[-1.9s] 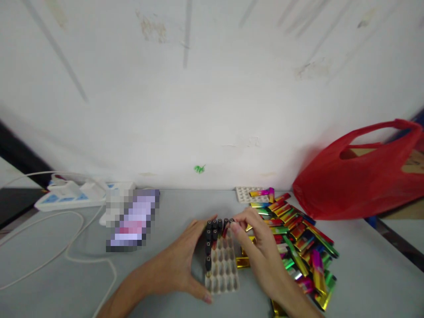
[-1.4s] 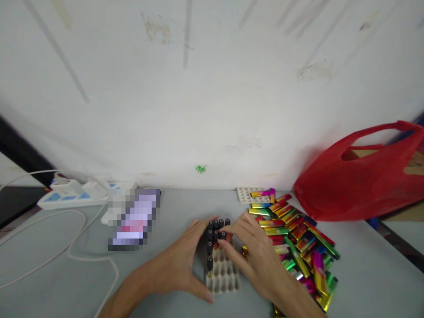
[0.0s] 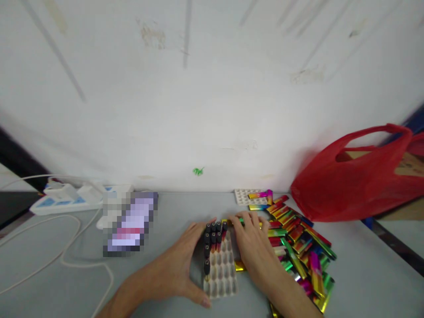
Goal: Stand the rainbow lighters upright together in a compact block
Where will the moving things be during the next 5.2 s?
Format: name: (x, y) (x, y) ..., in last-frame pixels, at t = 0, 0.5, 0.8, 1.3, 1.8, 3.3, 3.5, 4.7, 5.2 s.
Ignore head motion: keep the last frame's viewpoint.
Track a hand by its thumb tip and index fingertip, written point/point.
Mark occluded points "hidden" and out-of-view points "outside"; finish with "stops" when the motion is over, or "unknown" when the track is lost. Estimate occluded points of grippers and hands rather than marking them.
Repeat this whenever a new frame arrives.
green-gold rainbow lighter: (237, 222) (234, 221) (239, 219) (251, 220) (250, 223) (252, 233) (251, 234) (241, 227) (230, 231)
right hand: (243, 230)/(229, 218) (233, 224)/(225, 219) (232, 219)/(231, 220) (254, 208)/(242, 231) (254, 204)/(245, 232) (246, 214)/(254, 247) (244, 217)/(253, 249) (241, 215)/(235, 230) (228, 231)/(227, 237)

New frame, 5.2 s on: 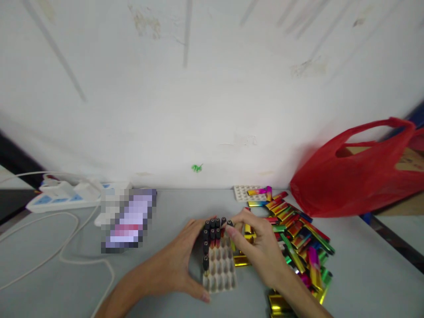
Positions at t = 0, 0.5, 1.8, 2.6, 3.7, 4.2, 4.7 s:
green-gold rainbow lighter: (229, 227) (225, 236) stops
blue-gold rainbow lighter: (258, 203) (258, 203) (248, 205) (248, 213) (240, 215) (253, 228) (247, 223)
right hand: (227, 227)/(226, 234) (227, 237)/(222, 236) (254, 218)/(239, 207) (250, 215)/(251, 214) (238, 207)/(239, 221) (250, 201)/(242, 217) (245, 206)/(238, 227)

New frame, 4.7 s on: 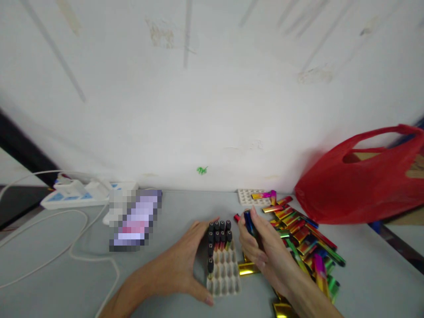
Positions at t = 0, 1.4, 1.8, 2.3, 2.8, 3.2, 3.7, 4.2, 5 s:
white slotted lighter tray: (224, 269) (224, 269) (224, 269) (224, 269) (224, 269) (224, 269) (224, 269) (223, 269) (219, 243)
blue-gold rainbow lighter: (252, 226) hidden (256, 230) (257, 231) (248, 228) (235, 229) (221, 210) stops
red-gold rainbow lighter: (238, 220) (238, 220) (238, 220) (238, 220) (238, 220) (238, 220) (238, 220) (241, 222) (258, 219)
left hand: (217, 311)/(220, 221) (217, 310)/(219, 221) (216, 311)/(219, 221) (216, 310)/(220, 221) (216, 312)/(221, 223) (216, 309)/(223, 223) (216, 306)/(220, 222) (216, 309)/(219, 221) (221, 270)/(198, 198)

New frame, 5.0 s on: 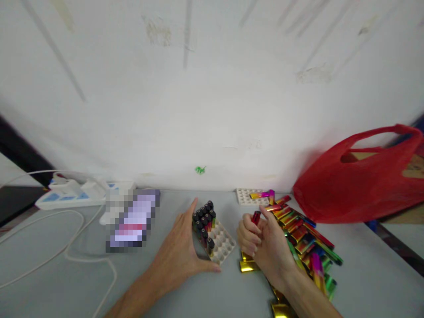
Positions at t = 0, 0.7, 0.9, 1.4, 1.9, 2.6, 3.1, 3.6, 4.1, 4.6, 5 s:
white slotted lighter tray: (217, 243) (217, 244) (216, 245) (217, 247) (216, 247) (214, 241) (216, 241) (218, 250) (220, 258) stops
red-gold rainbow lighter: (256, 219) (249, 227) (250, 228) (251, 235) (240, 232) (219, 262) (212, 262) (207, 271) stops
red-gold rainbow lighter: (272, 208) (272, 208) (272, 208) (272, 208) (272, 208) (272, 208) (272, 208) (272, 208) (268, 210) (252, 209) (245, 220)
left hand: (219, 270)/(197, 198) (215, 269)/(193, 196) (213, 274)/(196, 197) (213, 275)/(198, 198) (213, 275)/(199, 199) (217, 278)/(199, 201) (220, 280)/(200, 200) unknown
right hand: (255, 207)/(260, 235) (247, 211)/(249, 241) (247, 213)/(251, 243) (244, 218)/(252, 250) (241, 216)/(233, 235) (208, 282)/(208, 266) (201, 286)/(201, 264) (226, 236)/(221, 237) (274, 211)/(268, 202) (257, 210)/(251, 209) (248, 205)/(246, 211)

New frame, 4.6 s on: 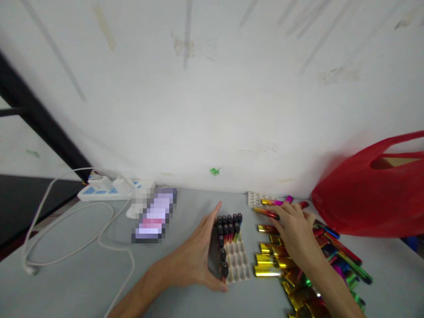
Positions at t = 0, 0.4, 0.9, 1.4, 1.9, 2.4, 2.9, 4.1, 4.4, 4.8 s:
red-gold rainbow lighter: (266, 213) (261, 224) (268, 225) (271, 235) (272, 230) (270, 233) (251, 230) (243, 232) stops
right hand: (272, 214)/(265, 212) (264, 208)/(260, 214) (269, 208)/(261, 228) (262, 218)/(274, 250) (268, 214)/(276, 246) (260, 221)/(271, 250) (252, 223)/(242, 228) (241, 232)/(245, 231) (241, 231)/(246, 229) (251, 226)/(250, 215)

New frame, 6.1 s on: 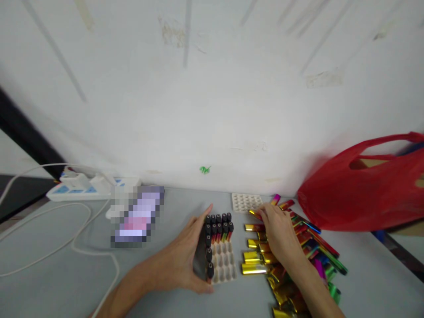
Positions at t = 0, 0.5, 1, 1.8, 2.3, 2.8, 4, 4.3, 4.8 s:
magenta-gold rainbow lighter: (256, 213) (254, 219) (255, 219) (253, 215) (255, 212) (254, 223) (267, 229) (269, 226) (256, 234)
right hand: (259, 212)/(255, 218) (255, 216)/(254, 209) (256, 220)/(253, 221) (250, 213)/(252, 219) (253, 206)/(248, 212) (251, 209)/(240, 215) (259, 214)/(268, 243) (263, 210)/(270, 241) (248, 222)/(258, 250)

